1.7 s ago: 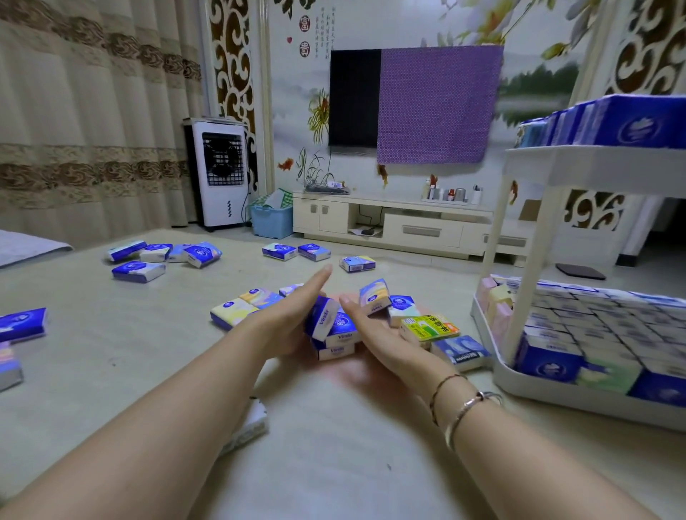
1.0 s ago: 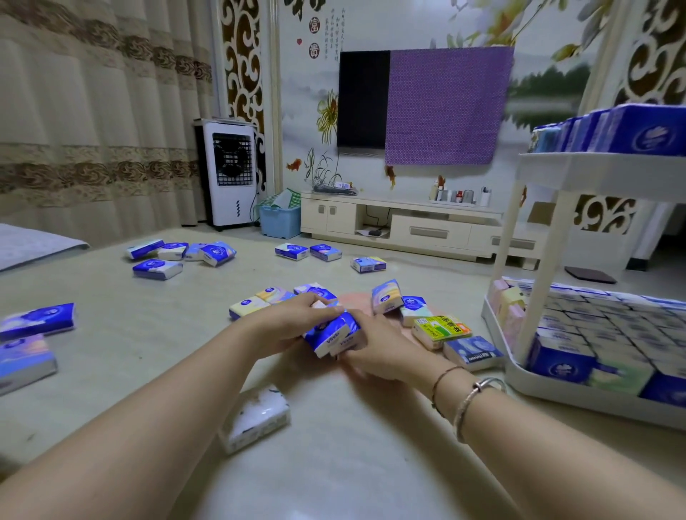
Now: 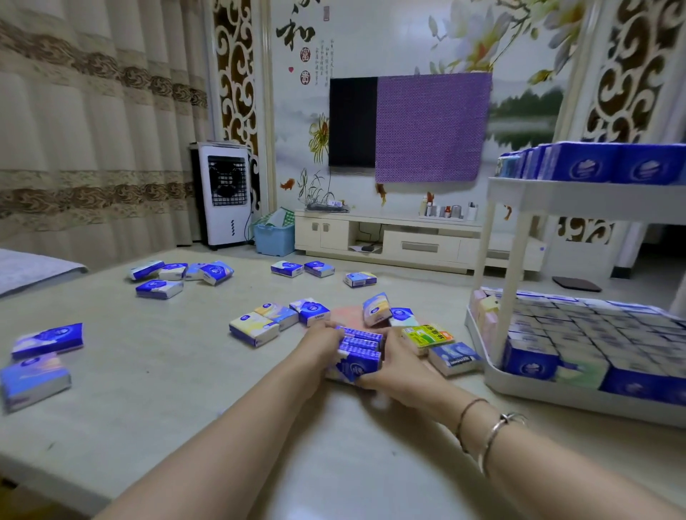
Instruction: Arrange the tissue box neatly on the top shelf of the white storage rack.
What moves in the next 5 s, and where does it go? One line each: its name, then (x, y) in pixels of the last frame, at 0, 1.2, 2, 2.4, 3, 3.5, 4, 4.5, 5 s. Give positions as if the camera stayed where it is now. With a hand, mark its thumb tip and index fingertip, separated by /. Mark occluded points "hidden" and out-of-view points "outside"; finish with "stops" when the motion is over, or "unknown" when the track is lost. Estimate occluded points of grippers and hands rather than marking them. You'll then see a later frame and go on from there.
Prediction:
bunch of dark blue tissue packs: (357, 355) outside outside outside hidden hidden hidden hidden hidden
pale yellow tissue pack: (254, 328) (254, 328) (254, 328) (254, 328) (254, 328) (273, 320) (285, 311) (299, 314) (304, 309)
light blue and orange tissue pack: (278, 315) (278, 315) (278, 315) (278, 315) (278, 315) (281, 309) (301, 302) (322, 307) (328, 307)
blue and white tissue pack: (310, 311) (310, 311) (310, 311) (310, 311) (310, 311) (310, 309) (335, 296) (333, 293) (325, 285)
left hand: (338, 332)/(339, 327) outside (668, 147)/(638, 164) (642, 107)/outside (234, 304)/(243, 274) (294, 319)/(254, 290) (312, 319)/(297, 285) (322, 330)/(318, 285) (303, 309)/(309, 279)
right hand: (357, 378)/(369, 337) outside outside outside (337, 303)/(321, 284) (308, 320)/(320, 302) (330, 284)/(338, 290) (311, 301)/(318, 306) (322, 293)/(324, 289)

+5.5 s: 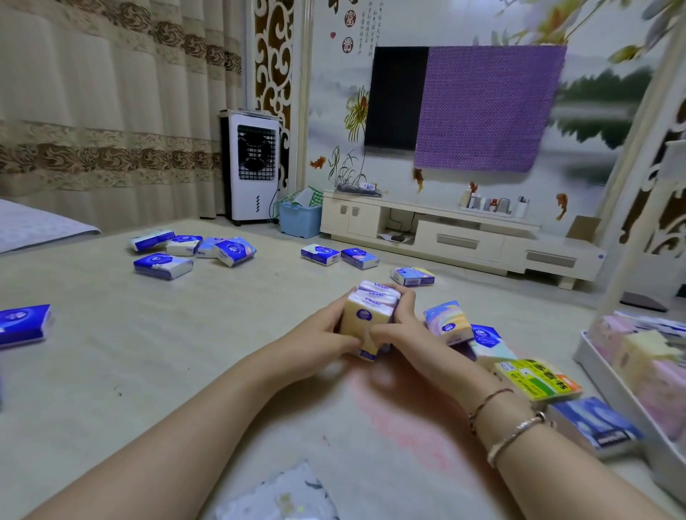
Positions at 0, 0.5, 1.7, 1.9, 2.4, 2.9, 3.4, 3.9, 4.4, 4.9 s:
pale yellow tissue pack: (367, 322) (465, 247) outside outside outside outside outside stops
light blue and orange tissue pack: (375, 298) (472, 203) outside outside hidden hidden hidden hidden hidden hidden
blue and white tissue pack: (379, 289) (482, 189) outside hidden hidden hidden hidden hidden hidden hidden
blue and white tissue pack: (163, 266) (163, 266) (163, 266) (163, 266) (163, 266) (163, 266) (163, 266) (163, 266) (163, 266) (184, 274)
left hand: (355, 345)/(379, 298) (454, 277)/(448, 217) outside outside outside outside outside (111, 330)/(140, 307) (149, 261)/(145, 234) (179, 242)/(180, 228)
right hand: (376, 341)/(373, 296) (480, 265)/(440, 223) outside outside outside outside outside (294, 317)/(268, 309) (237, 272)/(229, 252) (210, 244)/(211, 224)

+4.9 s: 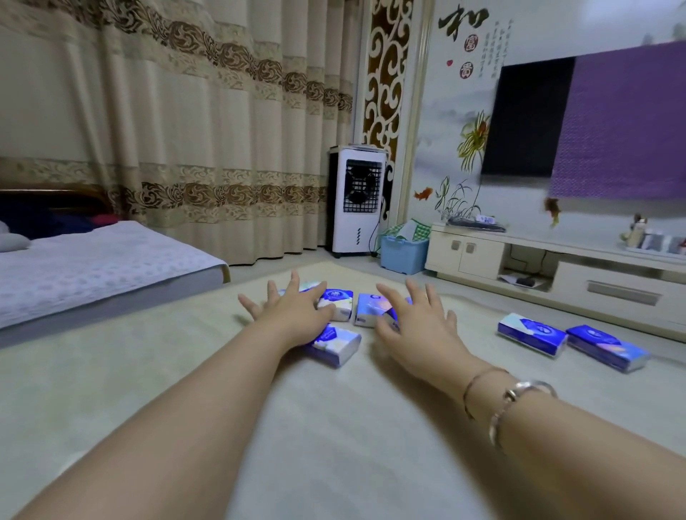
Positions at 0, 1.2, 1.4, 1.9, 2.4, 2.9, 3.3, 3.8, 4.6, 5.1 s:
white and blue tissue pack: (336, 303) outside hidden hidden hidden hidden hidden hidden hidden hidden
light blue and pink tissue pack: (372, 310) hidden hidden hidden outside hidden hidden hidden hidden hidden
blue and mint tissue pack: (305, 289) outside outside outside outside outside hidden hidden hidden hidden
left hand: (332, 301)/(330, 280) outside unknown

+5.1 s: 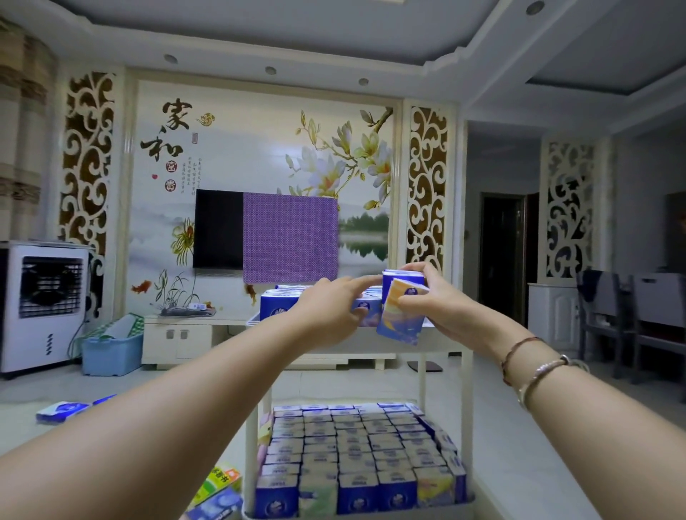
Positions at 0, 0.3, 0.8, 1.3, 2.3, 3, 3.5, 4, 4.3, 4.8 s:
blue tissue pack with pastel face: (403, 311) (404, 313) (407, 314) (420, 308) hidden hidden hidden hidden hidden hidden
white and blue tissue pack: (401, 281) (402, 281) (409, 282) (431, 279) (394, 278) (398, 284) (395, 289) (397, 289) hidden hidden
left hand: (369, 305)/(382, 270) (386, 291)/(389, 259) (389, 294)/(388, 287) (379, 305)/(398, 296) (380, 289)/(375, 290) (378, 289)/(376, 290) (379, 289)/(377, 292) (381, 276)/(378, 281) (324, 263)/(335, 268) outside/(9, 489)
right hand: (389, 304)/(394, 275) (388, 309)/(390, 276) (395, 308)/(403, 278) (419, 296)/(434, 283) (387, 296)/(395, 275) (399, 291)/(397, 285) (387, 303)/(399, 284) (398, 296)/(406, 276) (386, 256)/(368, 253) (108, 449)/(82, 463)

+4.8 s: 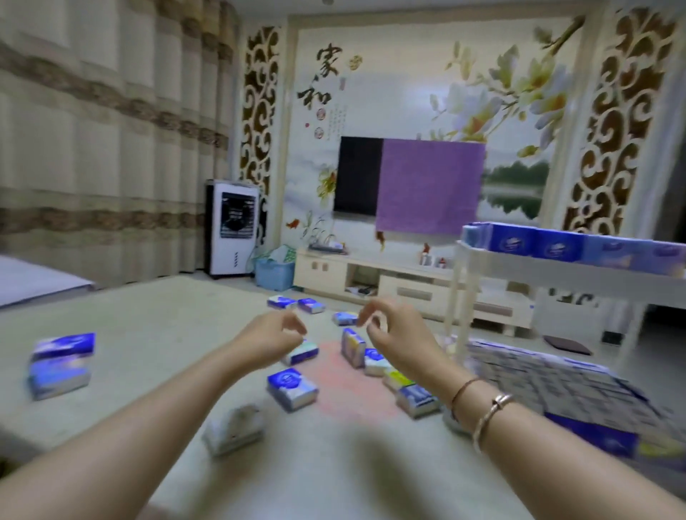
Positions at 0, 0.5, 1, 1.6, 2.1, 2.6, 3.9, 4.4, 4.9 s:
blue and white tissue pack: (293, 388) (285, 383) (274, 341) (268, 345) (296, 325) (312, 342) (523, 192) outside (679, 262)
blue and mint tissue pack: (301, 352) (301, 352) (301, 352) (299, 349) (337, 331) (326, 332) (509, 192) outside (649, 244)
orange and lavender tissue pack: (354, 347) (354, 347) (354, 347) (354, 347) (354, 347) (354, 347) (525, 188) outside (648, 235)
left hand: (297, 337)/(309, 333) (253, 372)/(263, 367) (286, 334)/(288, 344) (269, 347)/(261, 337) (311, 319)/(304, 315) (333, 347)/(319, 329) (532, 239)/(508, 191) outside (604, 228)/(587, 244)
right hand: (374, 323)/(359, 327) (279, 399)/(294, 359) (279, 365)/(280, 352) (285, 362)/(299, 331) (338, 322)/(340, 330) (354, 311)/(354, 318) (499, 206)/(508, 191) outside (641, 256)/(650, 235)

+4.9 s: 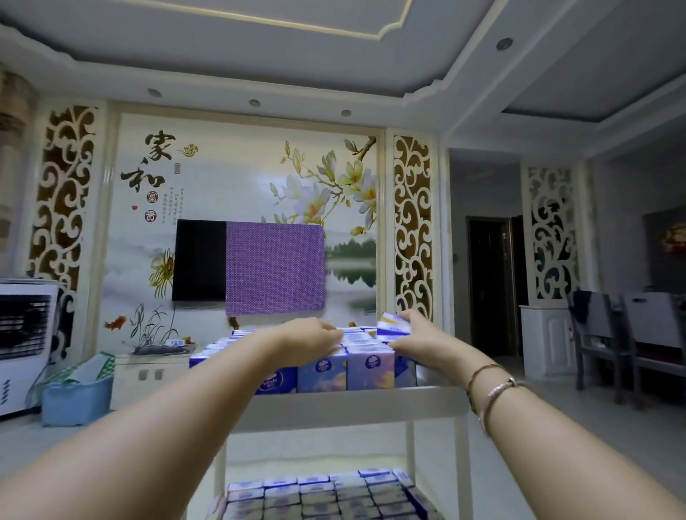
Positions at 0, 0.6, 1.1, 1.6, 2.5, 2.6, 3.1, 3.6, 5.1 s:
light blue and yellow tissue pack: (102, 490) (102, 490) (102, 490) (102, 490) (102, 490) (102, 490) (102, 490) (89, 491) outside
blue and pink tissue pack: (28, 488) (28, 488) (28, 488) (28, 488) (28, 488) (28, 488) (28, 488) (28, 488) outside
left hand: (339, 331)/(332, 348) (339, 339)/(338, 356) (341, 337)/(340, 353) (283, 314)/(291, 323) outside outside outside outside outside
right hand: (383, 351)/(392, 324) (385, 366)/(389, 356) (384, 373)/(404, 341) (373, 315)/(348, 291) outside outside outside (52, 503)/(71, 473) outside

